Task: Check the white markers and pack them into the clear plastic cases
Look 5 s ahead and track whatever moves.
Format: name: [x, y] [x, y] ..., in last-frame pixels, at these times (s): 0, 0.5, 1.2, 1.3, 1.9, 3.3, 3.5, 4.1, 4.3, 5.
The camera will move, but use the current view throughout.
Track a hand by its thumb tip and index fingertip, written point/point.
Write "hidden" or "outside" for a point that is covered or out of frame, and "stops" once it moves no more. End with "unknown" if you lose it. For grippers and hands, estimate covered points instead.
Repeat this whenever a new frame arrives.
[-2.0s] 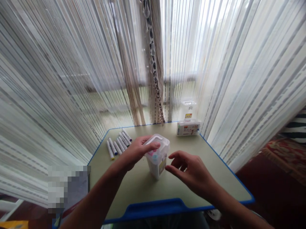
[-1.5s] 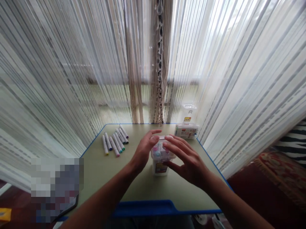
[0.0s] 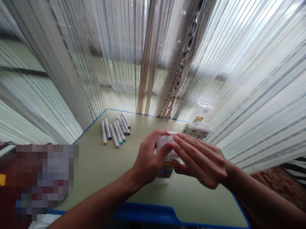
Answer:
clear plastic case with markers inside: [165, 156] [170, 158] [176, 164] [176, 164] [177, 164] [162, 158] [165, 151] [168, 139] [168, 141] [166, 142]
left hand: [172, 145]/[171, 137] [174, 172]/[172, 146] [174, 175]/[174, 152] [174, 175]/[174, 152] [177, 182]/[174, 152] [157, 135]/[154, 127] [161, 136]/[158, 128] [171, 144]/[163, 139] [166, 143]/[162, 140] [162, 146]/[158, 138]
right hand: [175, 163]/[169, 154] [177, 167]/[175, 141] [179, 174]/[181, 151] [179, 174]/[181, 151] [178, 177]/[183, 152] [165, 162]/[159, 144] [168, 154]/[160, 147] [165, 156]/[168, 137] [166, 157]/[166, 140] [162, 164]/[162, 143]

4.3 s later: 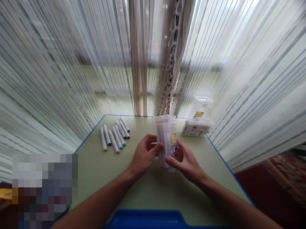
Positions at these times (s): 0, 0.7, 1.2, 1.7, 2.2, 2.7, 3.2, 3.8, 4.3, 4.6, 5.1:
clear plastic case with markers inside: [167, 142] [163, 143] [159, 146] [160, 143] [160, 143] [157, 145] [159, 146] [160, 147] [160, 141] [164, 153] [166, 137]
left hand: [164, 144]/[160, 141] [161, 147]/[156, 139] [158, 145]/[162, 141] [157, 143]/[160, 136] [150, 136]/[160, 138] [149, 137]/[163, 139] [159, 145]/[161, 136] [157, 145]/[163, 140] [165, 159]/[160, 140] [169, 164]/[161, 143] [165, 153]/[163, 137]
right hand: [166, 159]/[165, 141] [162, 166]/[161, 144] [169, 161]/[161, 147] [167, 156]/[163, 142] [167, 157]/[159, 145] [168, 158]/[157, 152] [159, 169]/[160, 147] [169, 159]/[158, 154] [161, 160]/[162, 147] [162, 160]/[160, 148] [164, 157]/[163, 143]

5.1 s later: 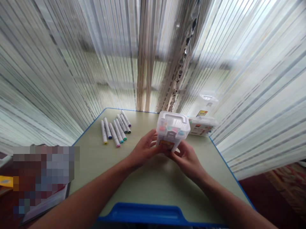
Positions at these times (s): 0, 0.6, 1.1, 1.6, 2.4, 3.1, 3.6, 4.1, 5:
clear plastic case with markers inside: [171, 132] [164, 137] [182, 113] [189, 96] [186, 105] stops
empty clear plastic case: [205, 107] [205, 107] [205, 107] [205, 107] [205, 107] [205, 106] [221, 100] [220, 98] [167, 155]
left hand: [168, 149]/[167, 133] [161, 133]/[164, 140] [183, 117]/[175, 113] [188, 106]/[184, 92] [186, 113]/[183, 102] [181, 120]/[176, 110] [176, 119]/[169, 106] [194, 130]/[171, 103] [172, 150]/[167, 143]
right hand: [167, 153]/[166, 139] [171, 145]/[163, 143] [190, 121]/[179, 115] [191, 99]/[198, 79] [192, 106]/[191, 94] [203, 108]/[199, 93] [220, 99]/[211, 85] [210, 92]/[210, 58] [171, 140]/[170, 127]

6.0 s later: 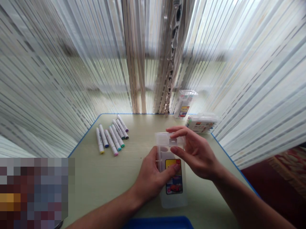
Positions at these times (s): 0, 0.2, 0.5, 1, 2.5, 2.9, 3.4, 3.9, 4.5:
empty clear plastic case: [172, 170] [173, 171] [174, 172] [170, 169] [174, 170] [178, 169] [168, 170] [163, 139] [154, 139]
left hand: [179, 165]/[172, 153] [180, 167]/[172, 154] [180, 168]/[173, 155] [177, 166]/[170, 152] [181, 183]/[173, 152] [180, 194]/[174, 150] [167, 188]/[165, 153] [153, 142]/[150, 134] [148, 141]/[146, 130]
right hand: [174, 149]/[173, 140] [174, 150]/[173, 141] [175, 151]/[174, 142] [173, 148]/[168, 136] [200, 128]/[183, 130] [219, 117]/[191, 126] [191, 126]/[178, 125] [186, 129]/[179, 127] [180, 137]/[175, 134]

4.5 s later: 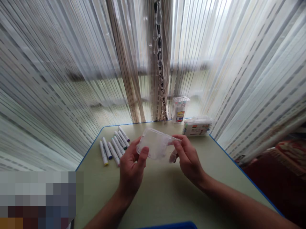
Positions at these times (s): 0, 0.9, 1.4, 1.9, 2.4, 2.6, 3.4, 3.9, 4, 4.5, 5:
empty clear plastic case: [153, 146] [159, 163] [160, 167] [161, 171] stops
white marker with yellow ends: [104, 153] [104, 153] [104, 153] [104, 153] [104, 153] [104, 153] [98, 151] [100, 131] [118, 122] [161, 132] [163, 139]
left hand: [146, 148]/[145, 138] [151, 157]/[158, 149] [152, 163]/[157, 150] unknown
right hand: [175, 142]/[172, 139] [167, 193]/[163, 177] unknown

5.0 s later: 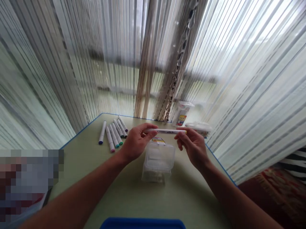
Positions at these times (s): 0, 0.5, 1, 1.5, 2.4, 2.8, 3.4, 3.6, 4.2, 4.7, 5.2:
white marker with yellow ends: [165, 131] [172, 132] [183, 128] [168, 135] [167, 131] stops
left hand: [158, 133]/[158, 128] [159, 134]/[159, 131] [152, 126]/[154, 124] [159, 130]/[162, 127] [160, 133]/[158, 130] [157, 129]/[158, 129] [159, 133]/[159, 129] [158, 131]/[158, 129] [160, 135]/[158, 130] stops
right hand: [180, 133]/[177, 130] [178, 134]/[176, 130] [184, 129]/[178, 127] [177, 142]/[175, 135] [180, 134]/[178, 130] [183, 132]/[178, 130] [178, 136]/[176, 132] stops

